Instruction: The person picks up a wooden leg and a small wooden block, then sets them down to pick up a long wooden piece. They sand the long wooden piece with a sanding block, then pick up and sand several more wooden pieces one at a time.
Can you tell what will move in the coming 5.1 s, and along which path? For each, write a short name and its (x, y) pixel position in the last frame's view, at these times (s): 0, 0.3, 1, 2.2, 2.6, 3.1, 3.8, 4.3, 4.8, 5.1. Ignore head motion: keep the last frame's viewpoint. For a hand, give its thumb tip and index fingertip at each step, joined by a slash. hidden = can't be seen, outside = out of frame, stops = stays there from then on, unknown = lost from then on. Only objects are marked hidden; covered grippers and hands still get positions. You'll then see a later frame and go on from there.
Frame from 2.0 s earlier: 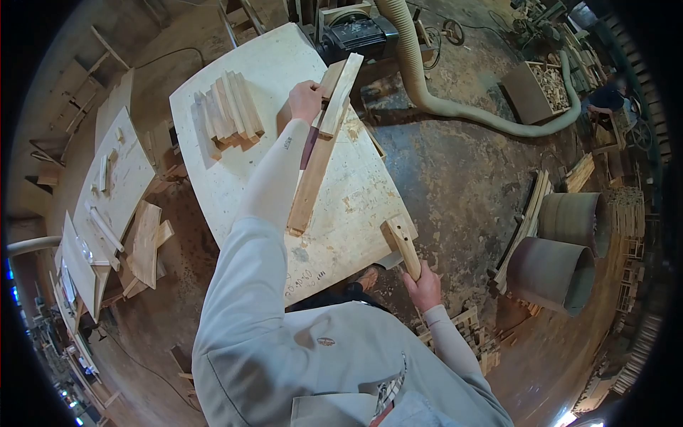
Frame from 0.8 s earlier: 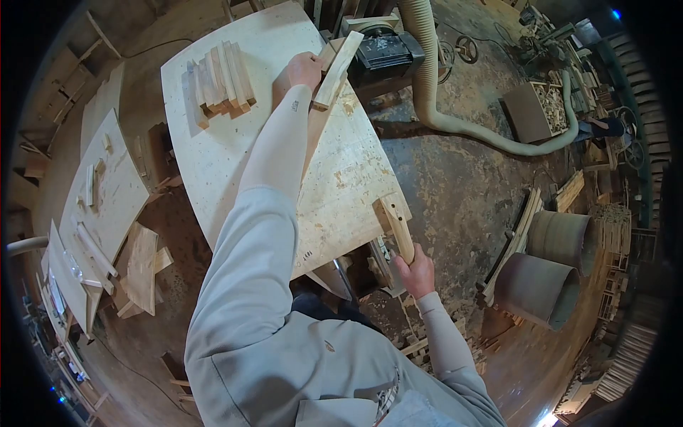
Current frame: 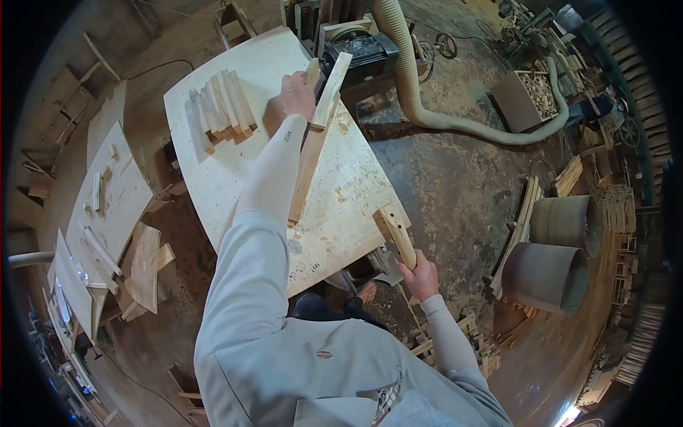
turned wooden leg handle: (402, 240) (404, 241) (401, 240) (400, 238) (400, 238) (408, 248) (442, 287) (442, 289) (441, 288) (435, 282)
short wooden block: (312, 73) (318, 85) (322, 77) (321, 73) (320, 73) (399, 156) (474, 261) (589, 178) hidden hidden
left hand: (311, 78)/(307, 75) (311, 86)/(306, 87) (317, 78)/(314, 82) (314, 73)/(313, 75) (319, 74)/(314, 76) (374, 160)/(371, 155) (461, 249)/(461, 235) (459, 248)/(456, 237) stops
right hand: (398, 263)/(410, 255) (401, 264)/(412, 257) (399, 262)/(411, 258) (395, 260)/(406, 253) (397, 262)/(407, 254) (412, 261)/(430, 244) (477, 261)/(477, 261) (591, 206)/(584, 204) (478, 262)/(470, 255) (447, 292)/(440, 279)

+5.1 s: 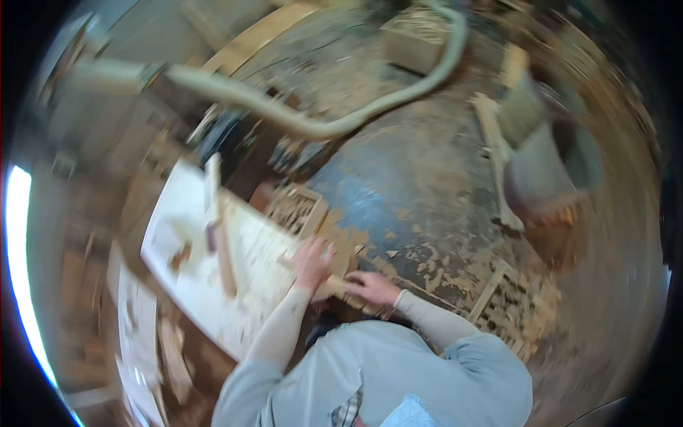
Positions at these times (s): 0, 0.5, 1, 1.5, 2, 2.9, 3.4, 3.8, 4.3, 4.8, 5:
turned wooden leg handle: (333, 285) (300, 270) (294, 266) (302, 266) stops
short wooden slat: hidden hidden (157, 258) (165, 240) (199, 211) (198, 209) stops
left hand: (333, 246)/(326, 241) (239, 247)/(232, 241) (169, 267)/(162, 268) (169, 263)/(169, 253) (201, 231)/(203, 222) (199, 216)/(197, 215) (217, 209)/(203, 210) stops
right hand: (346, 288)/(348, 277) (311, 296)/(317, 273) (299, 288)/(307, 273) (304, 285)/(316, 272) stops

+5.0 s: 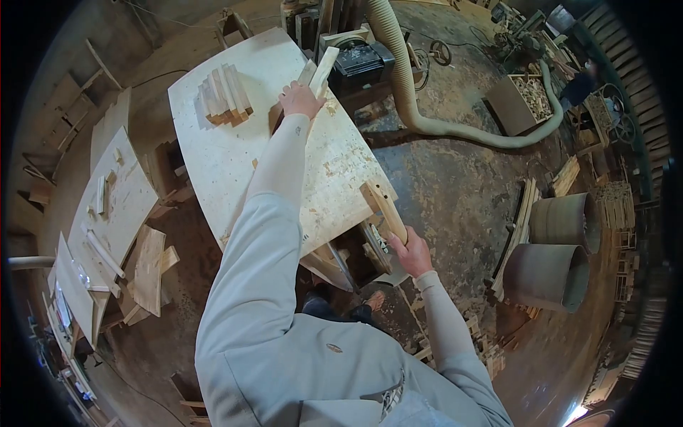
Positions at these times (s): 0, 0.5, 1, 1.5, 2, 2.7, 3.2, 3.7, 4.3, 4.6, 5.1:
left hand: (325, 100)/(302, 90) (299, 95)/(297, 88) (291, 98)/(283, 92) (300, 99)/(293, 98) (306, 87)/(300, 86) (307, 81)/(301, 80) (307, 79)/(301, 79) (307, 78)/(300, 79) (306, 79)/(299, 80) (304, 83)/(301, 75) (295, 95)/(290, 92)

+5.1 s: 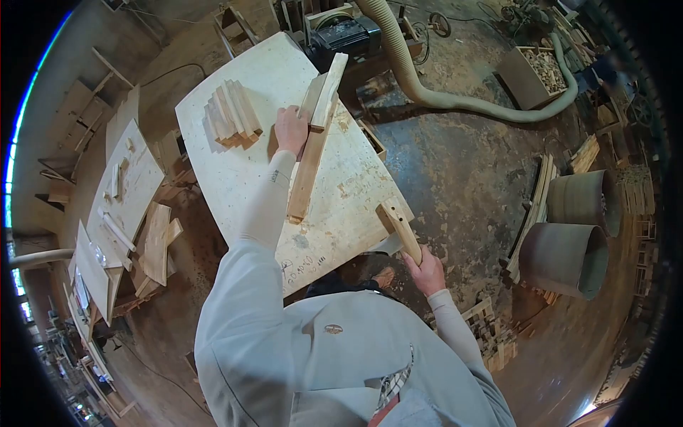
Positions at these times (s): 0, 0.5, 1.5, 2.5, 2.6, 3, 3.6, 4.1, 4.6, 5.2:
short wooden slat: (309, 100) (317, 87) (314, 82) (314, 82) (309, 79) (315, 88) (320, 79) stops
left hand: (303, 110)/(297, 106) (314, 95)/(309, 96) (314, 88)/(308, 87) (313, 92)/(305, 85) (309, 89)/(300, 81) (311, 99)/(305, 98) (317, 83)/(312, 86) stops

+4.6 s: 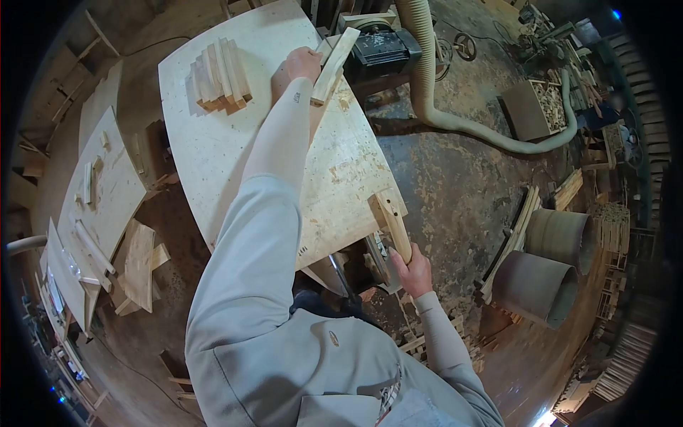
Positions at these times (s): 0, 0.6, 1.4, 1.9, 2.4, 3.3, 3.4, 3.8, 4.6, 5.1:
turned wooden leg handle: (397, 228) (399, 232) (404, 241) (403, 244) (399, 246) (400, 235) (399, 234) (398, 230) (403, 238) (412, 236)
short wooden slat: (323, 51) (321, 52) (316, 42) (325, 55) (328, 49) (330, 44) (330, 44) (324, 47) (296, 48) (302, 57)
left hand: (322, 54)/(316, 57) (324, 58)/(316, 58) (313, 54)/(307, 51) (319, 64)/(314, 68) (322, 57)/(319, 61) (322, 47)/(319, 50) (320, 47)/(317, 49) (322, 45)/(317, 47) (222, 73)/(214, 75) (301, 64)/(286, 57)
right hand: (393, 253)/(404, 248) (395, 254)/(405, 252) (400, 257)/(411, 254) (400, 256)/(413, 255) (397, 258)/(411, 255) (392, 255)/(405, 253) (391, 253)/(403, 251) (391, 254)/(403, 252) (396, 265)/(410, 259) (414, 261)/(428, 259)

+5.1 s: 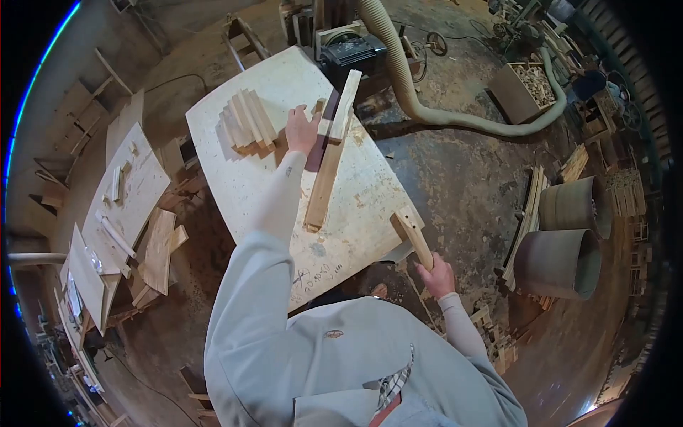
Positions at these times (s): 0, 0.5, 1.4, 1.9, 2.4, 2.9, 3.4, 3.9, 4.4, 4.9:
turned wooden leg handle: (418, 241) (426, 267) (442, 288) (444, 291) (444, 291) (425, 252) (419, 248) (412, 239) stops
short wooden slat: (318, 108) (338, 119) (494, 272) hidden hidden hidden hidden hidden hidden hidden
short wooden slat: (263, 116) hidden hidden hidden hidden hidden (265, 121) (274, 111) (331, 108) (332, 111)
left hand: (318, 114)/(304, 106) (337, 119)/(332, 120) (428, 261)/(437, 255) (376, 270)/(387, 259) (372, 281)/(377, 272) (342, 226)/(339, 214) (294, 143)/(272, 128) (292, 125)/(286, 111) (328, 119)/(327, 103) (330, 123)/(326, 113)
right hand: (417, 264)/(429, 261) (431, 288)/(440, 283) (494, 271)/(495, 265) (594, 222)/(596, 217) (468, 269)/(469, 253) (431, 278)/(435, 257) (420, 269)/(428, 254) (404, 249)/(417, 239) (406, 248)/(416, 241) (412, 248)/(417, 243)

